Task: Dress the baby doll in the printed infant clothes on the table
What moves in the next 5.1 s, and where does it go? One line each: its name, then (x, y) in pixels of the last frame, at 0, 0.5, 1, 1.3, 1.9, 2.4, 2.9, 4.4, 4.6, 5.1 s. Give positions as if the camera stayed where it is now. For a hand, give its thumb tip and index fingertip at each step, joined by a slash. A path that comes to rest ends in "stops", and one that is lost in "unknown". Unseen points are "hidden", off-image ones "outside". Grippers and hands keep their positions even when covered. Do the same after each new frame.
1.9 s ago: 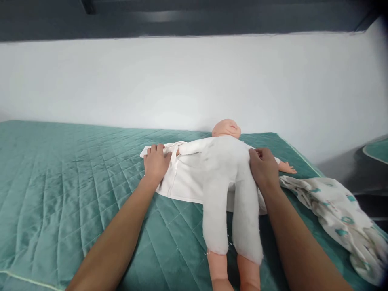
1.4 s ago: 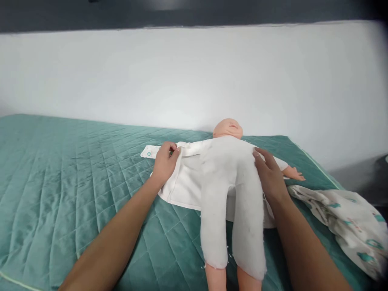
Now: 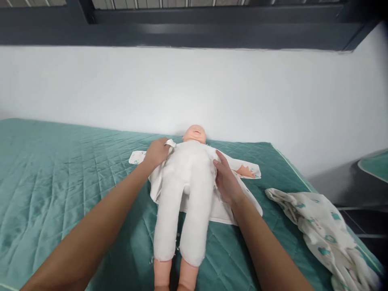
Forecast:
baby doll: (190, 168) (191, 176) (188, 177) (188, 177) (188, 177) (188, 177) (183, 168) (181, 166) (181, 166) (186, 182)
printed baby shirt: (162, 166) (185, 165) (178, 166) (178, 165) (181, 170) (181, 166) (215, 192) hidden (227, 180) (189, 175)
left hand: (170, 143)/(171, 148) (196, 148)/(191, 157) (157, 189)/(155, 172) (159, 187)/(161, 183) (179, 206)/(178, 208) (184, 187)/(187, 175) (229, 165)/(230, 161) (223, 163)/(223, 161) (220, 164)/(220, 157) (212, 143)/(208, 138)
right hand: (214, 158)/(216, 150) (207, 164)/(212, 151) (207, 165)/(212, 151) (206, 165)/(208, 153) (210, 165)/(206, 159) (206, 167)/(198, 170) (251, 162)/(246, 155) unknown

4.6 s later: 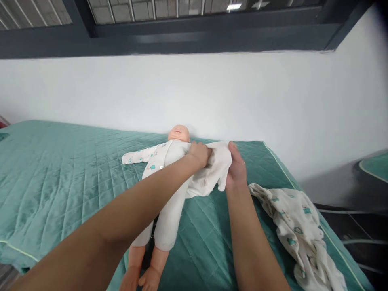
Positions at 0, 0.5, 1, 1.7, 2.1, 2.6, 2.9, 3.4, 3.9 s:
baby doll: (171, 162) (173, 176) (173, 176) (173, 176) (173, 176) (173, 176) (173, 176) (173, 176) (176, 177)
printed baby shirt: (203, 172) (171, 168) (172, 168) (169, 167) (174, 166) (173, 168) (171, 171) (167, 172) (176, 169)
left hand: (207, 160)/(208, 154) (195, 140)/(195, 136) (178, 137)/(184, 136) (144, 191)/(148, 183) (149, 197)/(153, 184) (141, 191)/(144, 188) (138, 196)/(135, 194) (134, 183)/(139, 194) (154, 154)/(165, 159)
right hand: (231, 141)/(227, 148) (184, 162)/(182, 155) (180, 164)/(177, 161) (186, 190)/(192, 172) (194, 192)/(195, 187) (197, 196)/(200, 201) (197, 200)/(194, 186) (188, 203)/(184, 188) (198, 163)/(194, 166)

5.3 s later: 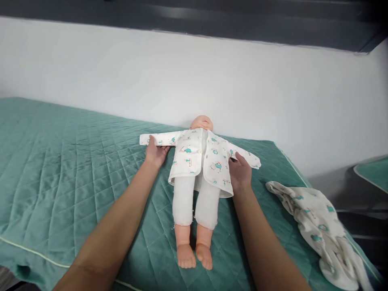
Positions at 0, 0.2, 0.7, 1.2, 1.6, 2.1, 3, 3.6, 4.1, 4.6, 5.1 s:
printed baby shirt: (202, 156) (202, 156) (201, 156) (200, 156) (201, 151) (214, 150) (221, 151) (239, 193) stops
printed baby pants: (316, 226) (316, 226) (316, 226) (316, 226) (316, 226) (316, 226) (316, 226) (312, 212) (292, 268) outside hidden
left hand: (151, 134)/(160, 132) (146, 134)/(152, 132) (140, 133)/(145, 130) (138, 135)/(133, 129) (197, 178)/(201, 159) (166, 142)/(162, 143) (177, 149)/(176, 146) (131, 224)/(134, 218) outside/(216, 238) unknown
right hand: (235, 152)/(229, 150) (242, 155)/(241, 151) (257, 157)/(255, 153) (273, 157)/(276, 153) (203, 192)/(206, 172) (237, 156)/(238, 159) (224, 160)/(224, 158) (299, 235)/(322, 222) unknown

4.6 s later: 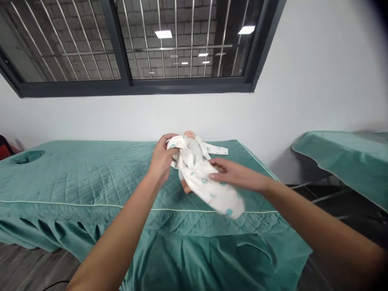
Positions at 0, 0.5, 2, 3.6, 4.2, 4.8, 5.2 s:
printed baby pants: (203, 178) (173, 176) (198, 174) (190, 194) (190, 186) (190, 172) (188, 171)
left hand: (181, 149)/(178, 137) (191, 132)/(189, 126) (200, 170)/(203, 162) (197, 181)/(198, 183) (195, 183)/(200, 177) (193, 160)/(192, 159) (186, 163)/(186, 162)
right hand: (212, 175)/(203, 165) (190, 132)/(195, 133) (198, 138)/(192, 143) (198, 183)/(198, 184) (205, 174)/(207, 177) (205, 161)/(207, 165) (189, 164)/(190, 160)

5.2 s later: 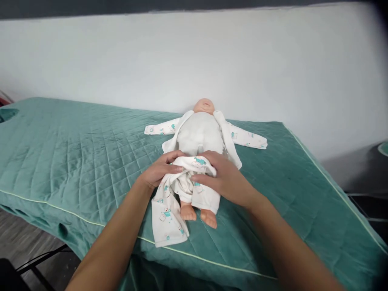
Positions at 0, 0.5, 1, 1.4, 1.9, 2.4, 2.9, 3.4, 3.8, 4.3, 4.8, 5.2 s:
printed baby pants: (185, 190) (187, 192) (184, 191) (188, 189) (188, 185) (189, 189) (183, 191) (186, 191) (188, 188) (194, 194) (198, 209) (187, 207)
left hand: (185, 170)/(187, 162) (183, 188)/(187, 177) (181, 165)/(180, 163) (184, 178)/(183, 168) (180, 172)/(184, 159) (180, 172)/(183, 161) (177, 166)/(180, 160) (181, 169)/(184, 161) (183, 166)/(186, 162) (184, 170)/(186, 169) (189, 225)/(191, 208) (176, 221)/(172, 215)
right hand: (192, 174)/(194, 164) (197, 156)/(205, 160) (185, 174)/(183, 170) (192, 163)/(195, 161) unknown

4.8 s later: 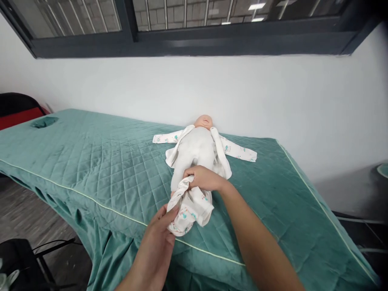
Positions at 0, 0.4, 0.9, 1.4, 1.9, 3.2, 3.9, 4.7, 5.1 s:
printed baby shirt: (219, 149) (219, 149) (219, 149) (219, 149) (219, 149) (223, 150) (218, 138) stops
printed baby pants: (191, 206) (182, 205) (181, 201) (178, 186) (184, 189) (189, 199) (188, 202) (191, 189) (191, 185)
left hand: (178, 204)/(182, 196) (170, 208)/(168, 205) (171, 192)/(168, 186) (171, 169)/(171, 166) (172, 171)/(175, 165) (171, 139)/(169, 140) (182, 172)/(184, 173) (182, 146)/(178, 150) (183, 140)/(178, 144)
right hand: (185, 188)/(186, 185) (180, 191)/(189, 190) (183, 191)/(189, 186) (186, 178)/(188, 176) (188, 168)/(193, 169) (229, 155)/(233, 153) (188, 173)/(195, 175) (211, 154)/(213, 157) (217, 149)/(220, 148)

